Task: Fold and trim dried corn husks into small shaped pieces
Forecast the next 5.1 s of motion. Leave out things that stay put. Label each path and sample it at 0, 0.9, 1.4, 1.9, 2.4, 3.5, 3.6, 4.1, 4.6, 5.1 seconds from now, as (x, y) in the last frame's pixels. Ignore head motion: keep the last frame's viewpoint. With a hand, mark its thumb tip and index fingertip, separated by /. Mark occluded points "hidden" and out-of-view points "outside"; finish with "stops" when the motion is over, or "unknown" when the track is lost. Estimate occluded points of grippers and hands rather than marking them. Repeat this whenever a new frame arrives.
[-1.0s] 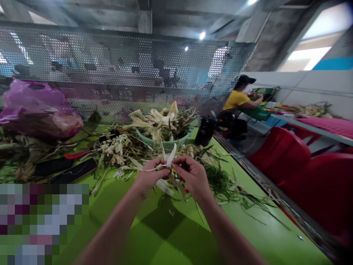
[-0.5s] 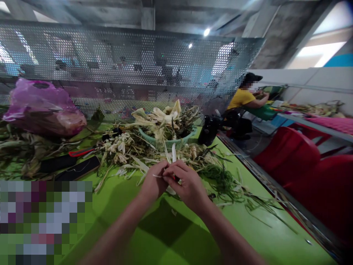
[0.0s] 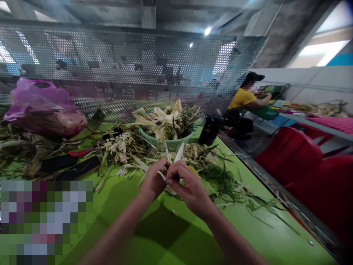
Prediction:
pale folded corn husk strip: (174, 162) (171, 159) (173, 163) (173, 164) (169, 159) (169, 160) (168, 160) (165, 159) (171, 163) (171, 164)
right hand: (169, 177)/(169, 181) (177, 164)/(177, 159) (181, 164)/(175, 161) (175, 169)/(171, 170) (173, 174)/(168, 176) (178, 166)/(177, 167) (179, 165)/(179, 169) (183, 161)/(181, 152) (176, 167)/(175, 164) (180, 162)/(176, 161)

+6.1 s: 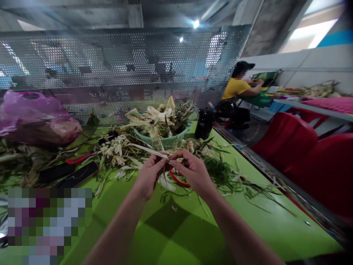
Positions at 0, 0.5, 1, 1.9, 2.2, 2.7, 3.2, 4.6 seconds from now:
pale folded corn husk strip: (167, 159) (168, 160) (168, 160) (170, 165) (165, 157) (165, 158) (165, 158) (173, 167)
left hand: (168, 159)/(168, 155) (171, 164)/(172, 157) (170, 164)/(172, 157) (171, 167)/(173, 158) (167, 161)/(166, 153) (166, 161)/(162, 154) (166, 160)/(165, 155) (175, 166)/(178, 167)
right hand: (173, 160)/(173, 160) (173, 162)/(175, 162) (176, 159)/(177, 160) (175, 161)/(176, 159) (178, 156)/(179, 155) (167, 170)/(171, 175) (173, 159)/(176, 160) (175, 156)/(179, 162)

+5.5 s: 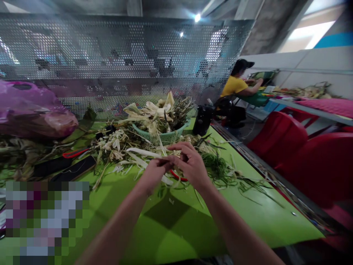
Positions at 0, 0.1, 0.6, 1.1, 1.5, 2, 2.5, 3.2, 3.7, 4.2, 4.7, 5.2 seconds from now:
pale folded corn husk strip: (167, 160) (166, 155) (163, 154) (167, 153) (167, 152) (168, 154) (171, 155) (168, 154) stops
left hand: (176, 162)/(176, 165) (169, 154)/(170, 159) (164, 152)/(166, 154) (167, 156)/(170, 161) (168, 153)/(168, 154) (169, 154)/(166, 156) (142, 140)/(141, 136) (170, 160)/(172, 165) (169, 158)/(170, 162) (166, 154)/(165, 159) (165, 154)/(166, 157) (167, 156)/(166, 161)
right hand: (171, 155)/(170, 153) (173, 152)/(174, 153) (168, 157)/(174, 160) (172, 153)/(172, 154) (172, 152)/(174, 155) (173, 152)/(176, 157) (174, 152)/(178, 156) (171, 154)/(174, 157) (174, 152)/(176, 153) (170, 158)/(173, 163) (173, 154)/(173, 151) (170, 156)/(171, 157)

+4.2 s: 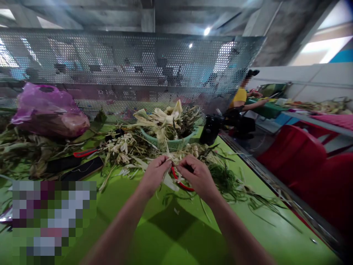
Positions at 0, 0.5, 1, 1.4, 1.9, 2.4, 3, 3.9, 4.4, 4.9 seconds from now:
left hand: (174, 162)/(173, 166) (173, 162)/(173, 165) (175, 164)/(174, 168) (180, 170)/(182, 172) (174, 166)/(178, 165) (173, 166)/(177, 164) (176, 168)/(177, 168) (179, 169)/(181, 172) (178, 170)/(178, 172) (176, 163)/(174, 169)
right hand: (178, 166)/(181, 172) (181, 162)/(181, 159) (178, 164)/(179, 165) (178, 164)/(178, 164) (180, 161)/(179, 163) (179, 164)/(179, 165) (179, 165)/(177, 164) (180, 161)/(181, 163) (178, 163)/(179, 165) (183, 160)/(184, 159)

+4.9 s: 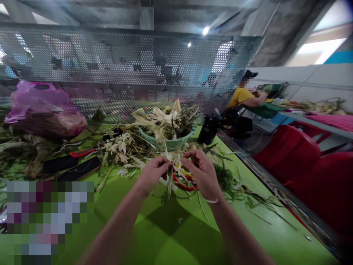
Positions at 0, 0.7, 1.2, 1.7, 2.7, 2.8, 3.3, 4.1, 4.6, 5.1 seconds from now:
pale folded corn husk strip: (172, 166) (171, 162) (169, 158) (167, 159) (161, 157) (161, 158) (165, 159) (168, 159) (170, 162) (171, 158)
left hand: (175, 163)/(173, 168) (173, 161)/(171, 165) (171, 160)/(168, 163) (168, 158)/(163, 160) (161, 156)/(158, 157) (163, 156)/(158, 158) (166, 158)/(162, 159) (169, 161)/(163, 160) (174, 171)/(175, 172) (171, 161)/(170, 164)
right hand: (181, 159)/(183, 159) (175, 162)/(173, 163) (177, 160)/(177, 164) (174, 166)/(174, 167) (171, 171)/(164, 163) (168, 175)/(158, 172) (168, 174)/(166, 174) (170, 167)/(172, 165) (179, 162)/(178, 159) (176, 164)/(179, 163)

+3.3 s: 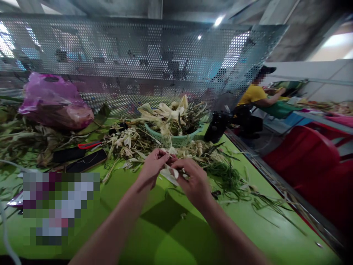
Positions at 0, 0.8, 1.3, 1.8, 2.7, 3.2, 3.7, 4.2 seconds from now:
pale folded corn husk strip: (170, 155) (173, 155) (176, 159) (176, 155) (173, 157) (177, 159) (177, 160) (180, 161)
left hand: (172, 154)/(168, 155) (175, 157)/(169, 156) (179, 168)/(181, 168) (177, 157)/(175, 160) (175, 168)/(177, 171) (181, 165)/(183, 170) (181, 165)/(183, 171) (180, 172)/(181, 176)
right hand: (174, 170)/(172, 170) (176, 163)/(177, 161) (185, 158)/(185, 156) (181, 161)/(185, 159) (177, 163)/(177, 163) (181, 159)/(182, 161) (181, 158)/(182, 161) (186, 157)/(185, 158)

